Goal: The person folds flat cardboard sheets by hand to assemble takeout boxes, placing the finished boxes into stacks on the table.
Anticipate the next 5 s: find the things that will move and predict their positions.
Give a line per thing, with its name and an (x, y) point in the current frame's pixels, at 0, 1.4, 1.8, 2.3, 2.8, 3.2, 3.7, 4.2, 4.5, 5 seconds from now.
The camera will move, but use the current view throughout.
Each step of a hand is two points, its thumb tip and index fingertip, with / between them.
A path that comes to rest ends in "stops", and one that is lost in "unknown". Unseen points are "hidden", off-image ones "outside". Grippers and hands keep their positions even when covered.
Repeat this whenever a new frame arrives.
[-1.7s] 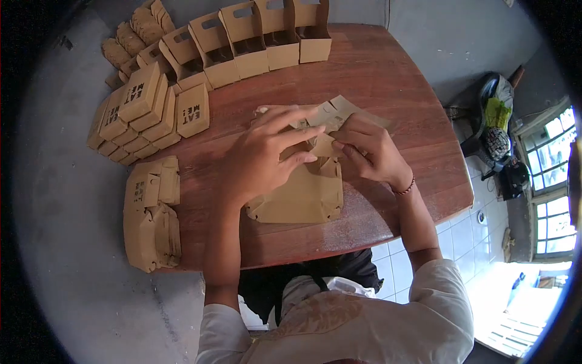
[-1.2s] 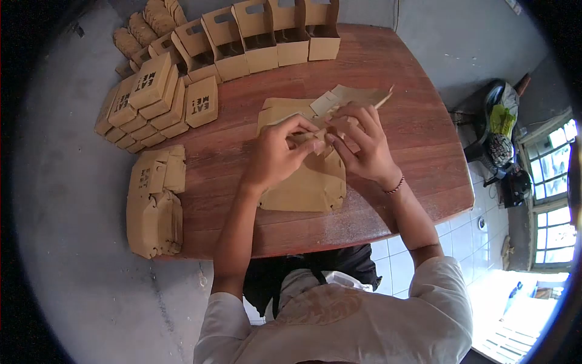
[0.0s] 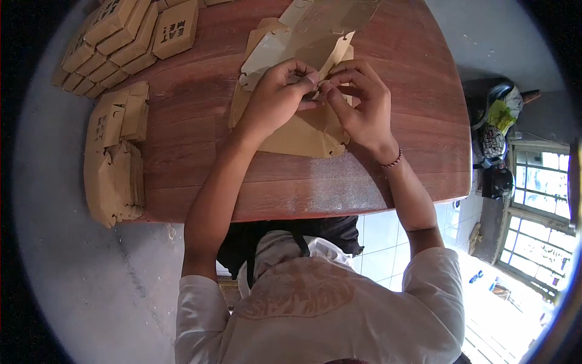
partly folded brown cardboard takeout box: (309, 47) (342, 36) (351, 40) (314, 44) (299, 44) (296, 61) (296, 64) stops
left hand: (318, 71)/(319, 79) (331, 83)/(329, 70) (330, 84)/(323, 76) (326, 80)/(319, 75) (333, 86)/(329, 69) (322, 91)/(319, 74) (310, 91)/(316, 78) (311, 96)/(316, 81) stops
right hand: (329, 89)/(330, 83) (325, 87)/(377, 37) (344, 69)/(388, 36) (364, 66)/(370, 53) (351, 84)/(359, 70) (350, 99)/(352, 84) (349, 106)/(344, 94) (350, 112)/(347, 101) (350, 111)/(349, 102) (339, 103)/(349, 85)

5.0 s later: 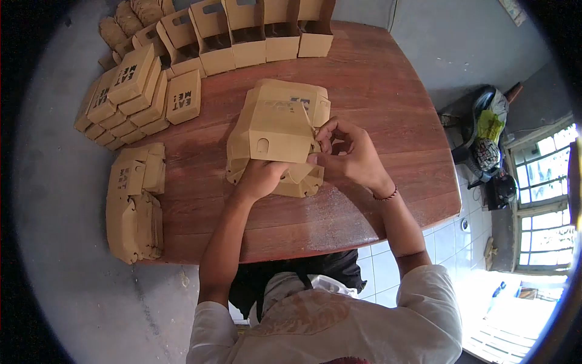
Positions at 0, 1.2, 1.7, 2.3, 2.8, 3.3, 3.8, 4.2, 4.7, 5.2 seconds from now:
left hand: (294, 157)/(296, 141) (299, 154)/(292, 134) (294, 150)/(291, 133) (284, 147)/(282, 132) (287, 154)/(273, 129) (296, 159)/(293, 136) (297, 161)/(297, 140) (297, 161)/(297, 141) (295, 160)/(286, 134) (301, 164)/(303, 143)
right hand: (312, 158)/(318, 142) (309, 163)/(328, 159) (311, 161)/(330, 158) (311, 168)/(331, 163) (310, 173)/(331, 165) (309, 169)/(334, 163) (308, 169)/(335, 162) (306, 165)/(332, 163) (310, 163)/(327, 171) (309, 159)/(320, 169)

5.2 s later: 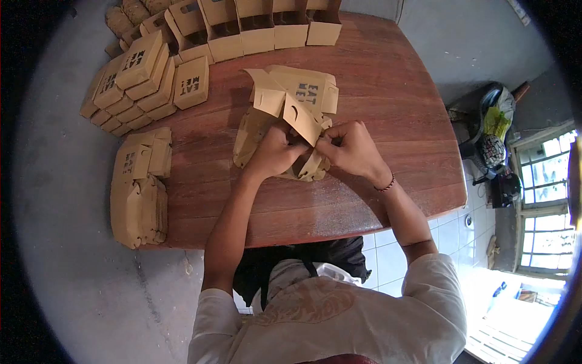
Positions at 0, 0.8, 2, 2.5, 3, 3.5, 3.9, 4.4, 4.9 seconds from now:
partly folded brown cardboard takeout box: (289, 114) (292, 111) (292, 110) (301, 96) (292, 99) (289, 102) (305, 104) (322, 83) (315, 85)
left hand: (309, 146)/(312, 126) (318, 144)/(309, 114) (310, 146)/(304, 133) (305, 136)/(301, 125) (307, 139)/(309, 127) (314, 148)/(313, 132) (276, 112)/(256, 88) (280, 116)/(276, 102) (274, 106)/(268, 106)
right hand: (317, 141)/(328, 152) (320, 136)/(337, 141) (316, 148)/(322, 146) (318, 145)/(324, 144) (314, 150)/(328, 117) (303, 142)/(333, 78) (358, 102)/(364, 71) (372, 91)/(389, 71) (356, 94)/(383, 71)

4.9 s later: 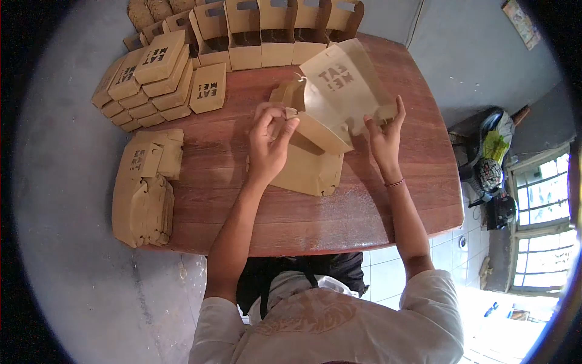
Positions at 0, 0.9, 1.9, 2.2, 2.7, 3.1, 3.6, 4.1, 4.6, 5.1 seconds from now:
partly folded brown cardboard takeout box: (335, 105) (338, 118) (341, 119) (339, 116) (336, 120) (333, 123) (332, 128) (324, 130) (322, 136) (333, 139)
left hand: (297, 121)/(290, 121) (334, 155)/(329, 154) (326, 147)/(326, 144) (324, 146)/(326, 141) (326, 143)/(313, 113) (330, 145)/(307, 103) (330, 142)/(312, 110) (311, 131)/(295, 118) (307, 133)/(297, 117) (319, 138)/(323, 133)
right hand: (370, 117)/(395, 97) (344, 143)/(341, 142) (336, 145)/(336, 145) (335, 145)/(335, 145) (329, 152)/(333, 127) (324, 158)/(330, 129) (327, 155)/(331, 134) (315, 169)/(323, 130) (322, 165)/(323, 136) (333, 147)/(333, 134)

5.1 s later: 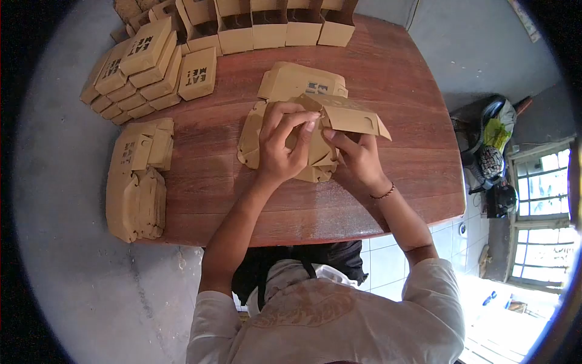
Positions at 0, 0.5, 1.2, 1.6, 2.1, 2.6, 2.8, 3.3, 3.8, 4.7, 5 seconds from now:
partly folded brown cardboard takeout box: (327, 123) (329, 129) (330, 128) (331, 129) (331, 128) (333, 135) (349, 131) (341, 127) (334, 125) (311, 113) (321, 113)
left hand: (312, 122)/(316, 116) (312, 138)/(314, 139) (311, 143)/(312, 141) (316, 141)/(317, 137) (323, 136)/(316, 123) (323, 136)/(321, 118) (321, 128)/(323, 116) (315, 122)/(317, 117) (320, 124)/(320, 119) (275, 101)/(275, 98) (288, 107)/(289, 101)
right hand: (328, 132)/(328, 118) (330, 143)/(325, 129) (329, 138)/(324, 121) (333, 134)/(328, 117) (334, 136)/(331, 116) (338, 137)/(337, 116) (349, 140)/(347, 119) (338, 140)/(333, 126) (338, 137)/(330, 130) (376, 132)/(348, 122) (372, 121)/(354, 112)

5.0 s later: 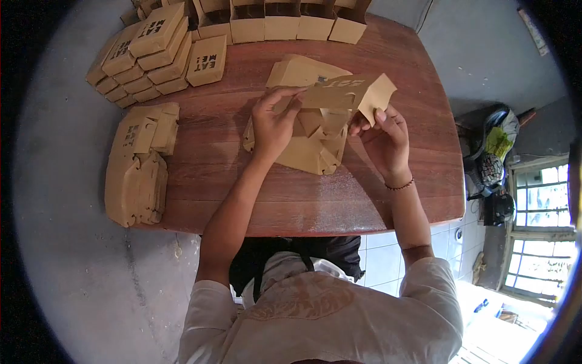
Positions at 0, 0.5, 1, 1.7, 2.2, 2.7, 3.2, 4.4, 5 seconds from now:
partly folded brown cardboard takeout box: (332, 105) (343, 105) (341, 108) (340, 116) (339, 115) (338, 119) (338, 118) (342, 107) (340, 111)
left hand: (299, 97)/(300, 92) (317, 107)/(305, 108) (329, 124)/(304, 128) (313, 121)/(304, 125) (321, 131)/(301, 129) (313, 131)/(301, 127) (316, 128)/(303, 120) (317, 105)/(312, 101) (321, 109)/(315, 107)
right hand: (382, 115)/(364, 106) (375, 106)/(364, 98) (353, 120)/(349, 118) (342, 129)/(339, 120) (343, 134)/(341, 120) (337, 142)/(334, 127) (333, 143)/(335, 129) (343, 120)/(345, 120) (345, 121)/(350, 119)

